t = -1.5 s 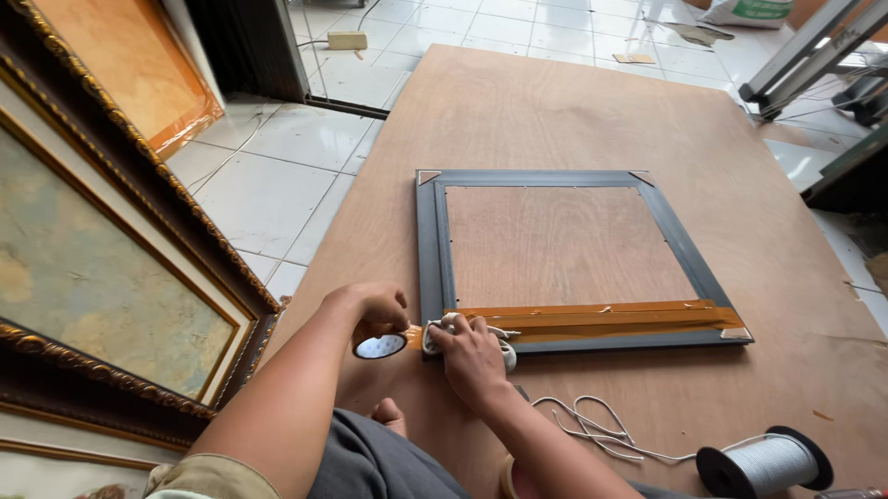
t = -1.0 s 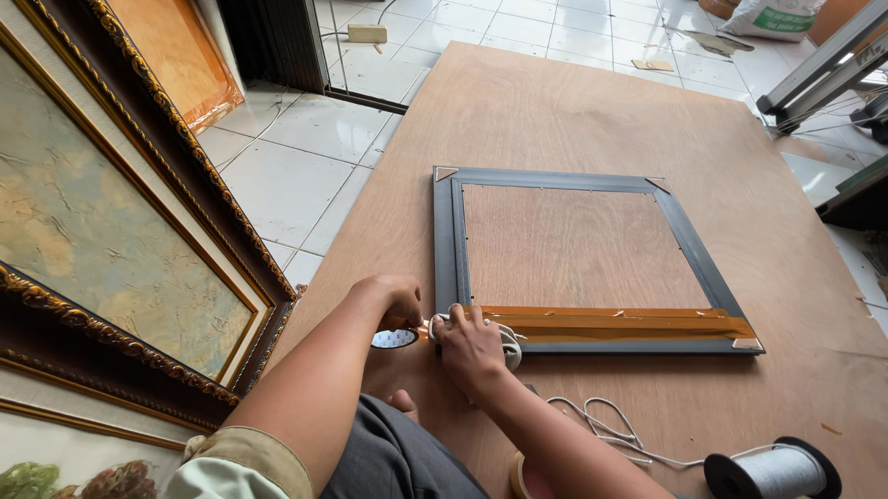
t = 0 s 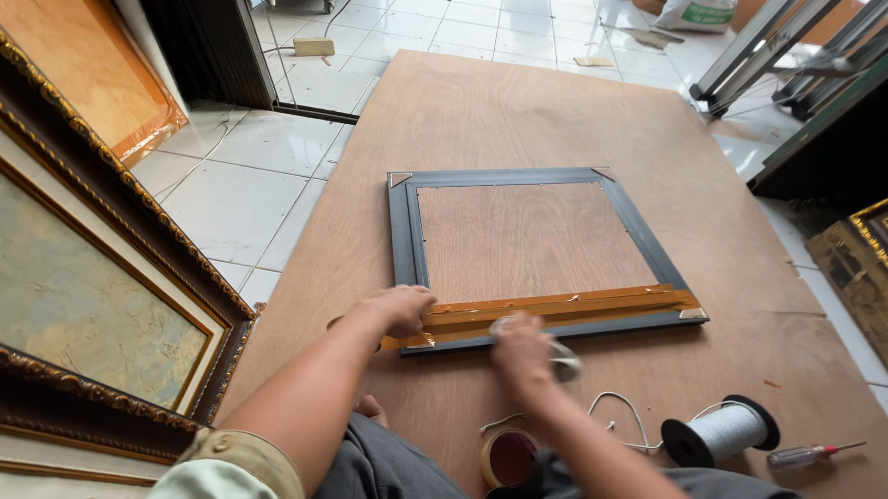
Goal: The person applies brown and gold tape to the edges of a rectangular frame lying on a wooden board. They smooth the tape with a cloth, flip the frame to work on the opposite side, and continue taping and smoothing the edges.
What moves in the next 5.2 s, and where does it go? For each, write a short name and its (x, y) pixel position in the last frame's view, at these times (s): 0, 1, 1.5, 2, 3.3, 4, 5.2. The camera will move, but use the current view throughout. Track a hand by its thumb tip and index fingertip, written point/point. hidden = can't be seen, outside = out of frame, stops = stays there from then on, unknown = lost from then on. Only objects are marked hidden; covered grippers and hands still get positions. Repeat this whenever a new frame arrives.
brown tape roll: (341, 327) (404, 326) (404, 326) (404, 326) (353, 353) (359, 355) (409, 325)
white cloth glove: (552, 356) (616, 341) (708, 356) (703, 372) stops
small razor blade: (515, 397) (515, 397) (515, 397) (515, 397) (424, 326) (419, 334) (438, 402)
left hand: (414, 324)/(436, 304) (518, 375)/(519, 319) (518, 377)/(532, 314) (517, 370)/(520, 334) (388, 357)/(385, 337) (386, 364)/(376, 337) (400, 348)/(405, 332)
right hand: (511, 344)/(511, 331) (575, 338)/(569, 315) (662, 331)/(671, 314) (646, 348)/(671, 355) (421, 332)/(423, 328) (410, 335)/(418, 343) (463, 347)/(456, 344)

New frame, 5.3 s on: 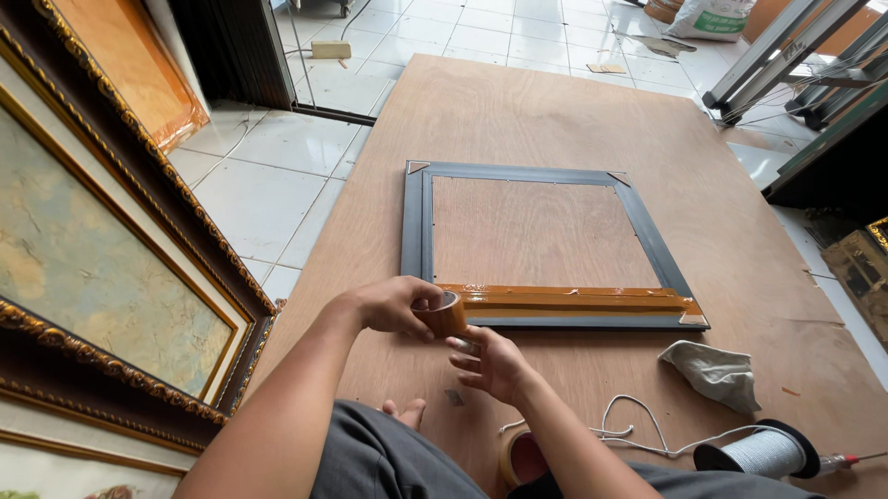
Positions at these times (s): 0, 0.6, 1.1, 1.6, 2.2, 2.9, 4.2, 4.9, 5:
brown tape roll: (443, 315) (468, 305) (469, 309) (359, 314) (439, 314) (602, 350) (586, 337) (588, 350) (588, 346)
left hand: (429, 340)/(430, 322) (442, 331)/(447, 320) (447, 338)/(450, 321) (344, 329)/(361, 298) (445, 300)/(430, 309) (590, 374)/(572, 363) (559, 378)/(574, 348) (592, 380)/(591, 359) (579, 374)/(588, 359)
right hand: (465, 330)/(453, 331) (494, 314)/(492, 308) (483, 316)/(484, 312) (644, 298)/(646, 295) (696, 319)/(719, 314) (579, 358)/(571, 356) (602, 348)/(576, 345) (585, 361)/(578, 356) (600, 353)/(574, 353)

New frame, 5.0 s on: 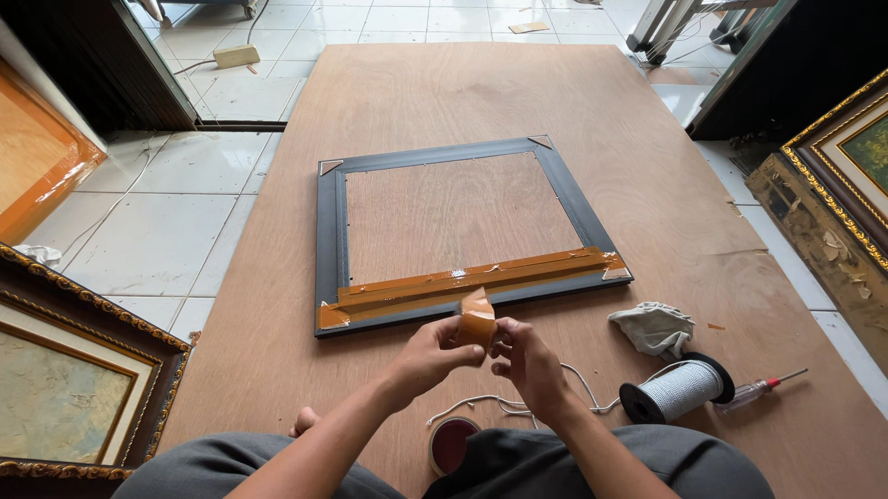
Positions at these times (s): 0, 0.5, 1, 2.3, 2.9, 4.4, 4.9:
brown tape roll: (476, 326) (469, 321) (452, 316) (468, 357) (511, 352) (510, 421) (510, 421)
gold tape roll with pink core: (452, 444) (452, 444) (452, 444) (452, 444) (452, 444) (461, 323) (462, 317)
left hand: (482, 353)/(494, 335) (470, 350)/(474, 334) (449, 348)/(457, 340) (454, 386)/(455, 375) (479, 405)/(456, 359) (458, 326)/(471, 317) (456, 337)/(475, 313)
right hand: (510, 325)/(486, 330) (497, 341)/(486, 334) (497, 330)/(485, 319) (509, 326)/(506, 320) (490, 357)/(508, 327) (467, 354)/(470, 310) (460, 347)/(473, 304)

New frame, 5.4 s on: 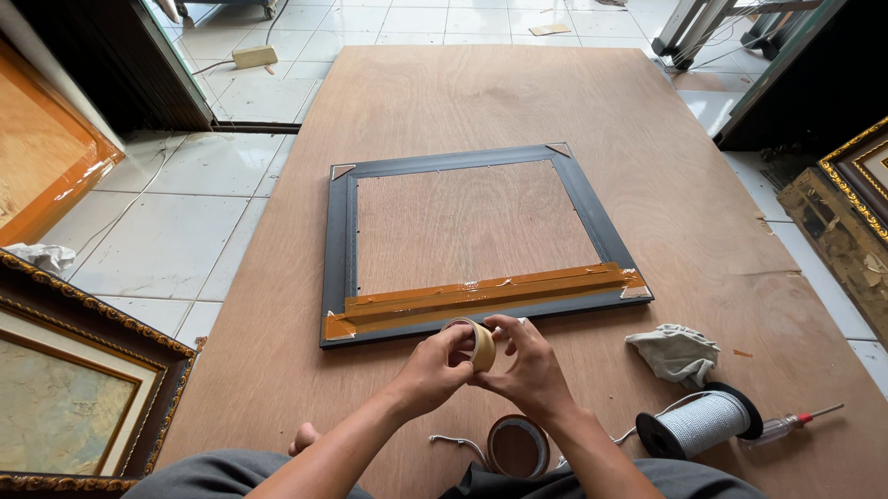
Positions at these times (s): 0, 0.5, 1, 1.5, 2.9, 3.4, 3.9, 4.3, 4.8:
gold tape roll with pink core: (470, 345) (468, 345) (463, 340) (425, 310) hidden hidden hidden hidden hidden
left hand: (465, 366)/(491, 340) (462, 367)/(487, 344) (473, 363)/(469, 351) (398, 327)/(427, 303) (424, 330)/(416, 328) (422, 325)/(412, 333) (422, 326)/(413, 335) (421, 324)/(416, 337) (414, 324)/(418, 334)
right hand: (467, 380)/(486, 323) (465, 374)/(484, 334) (472, 358)/(484, 329) (630, 276)/(634, 274) (649, 289)/(649, 293) (647, 289)/(648, 294) (643, 277)/(648, 293) (652, 283)/(652, 296) (654, 284)/(652, 296)

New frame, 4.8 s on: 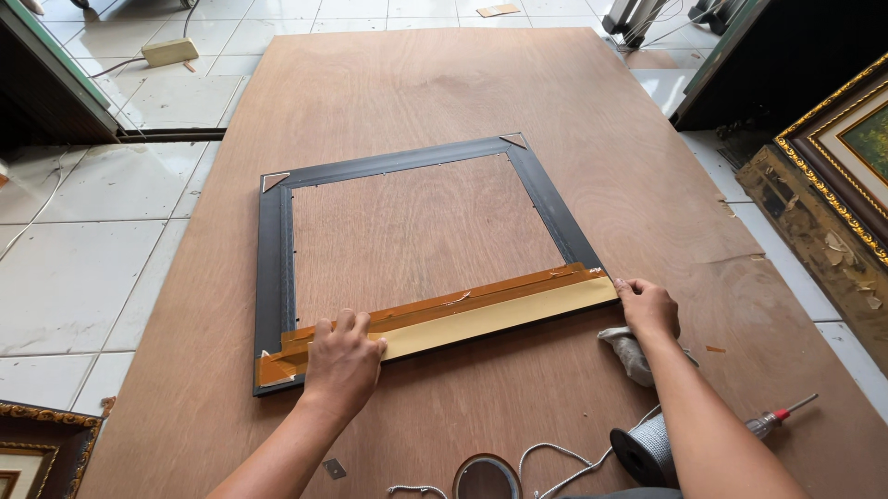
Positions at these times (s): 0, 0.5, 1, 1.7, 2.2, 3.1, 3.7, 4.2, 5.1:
gold tape roll with pink core: hidden (316, 353) (320, 352) (260, 393) (240, 401) (284, 395) (267, 399) stops
white cloth glove: (627, 353) (658, 344) (650, 356) stops
left hand: (366, 350)/(371, 360) (359, 354)/(369, 365) (365, 355)/(371, 363) (290, 375)/(275, 356) (268, 385)/(266, 382) (304, 387)/(299, 363) (285, 383)/(293, 379) (293, 387)/(302, 347) (286, 396)/(304, 355)
right hand: (619, 279)/(618, 291) (583, 281)/(595, 266) (500, 343)/(518, 294) (554, 302)/(579, 271) (548, 303)/(579, 270) (365, 396)/(380, 334) (438, 347)/(448, 312) (356, 386)/(350, 344) (331, 397)/(323, 353)

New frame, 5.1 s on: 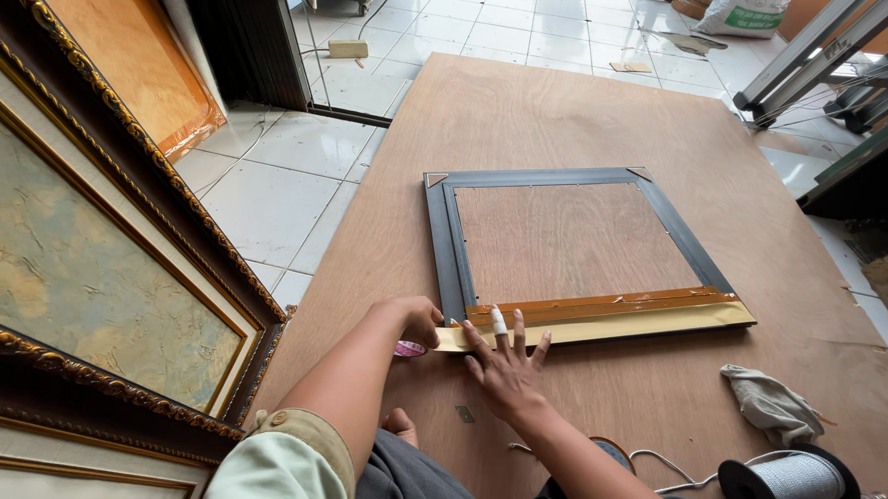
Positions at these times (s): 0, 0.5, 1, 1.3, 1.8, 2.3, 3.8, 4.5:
small razor blade: (465, 413) (465, 413) (465, 413) (465, 413) (465, 413) hidden (451, 324) (449, 326)
left hand: (433, 347)/(441, 320) (423, 348)/(426, 342) (425, 347)/(429, 336) (427, 345)/(433, 334) (429, 345)/(431, 337) (439, 338)/(433, 336) (440, 349)/(427, 330) (443, 345)/(441, 316)
right hand: (467, 359)/(464, 322) (447, 366)/(441, 332) (503, 386)/(485, 342) (465, 375)/(447, 338) (463, 398)/(468, 383) (458, 409)/(455, 407) (458, 332)/(465, 332) (452, 333)/(459, 342)

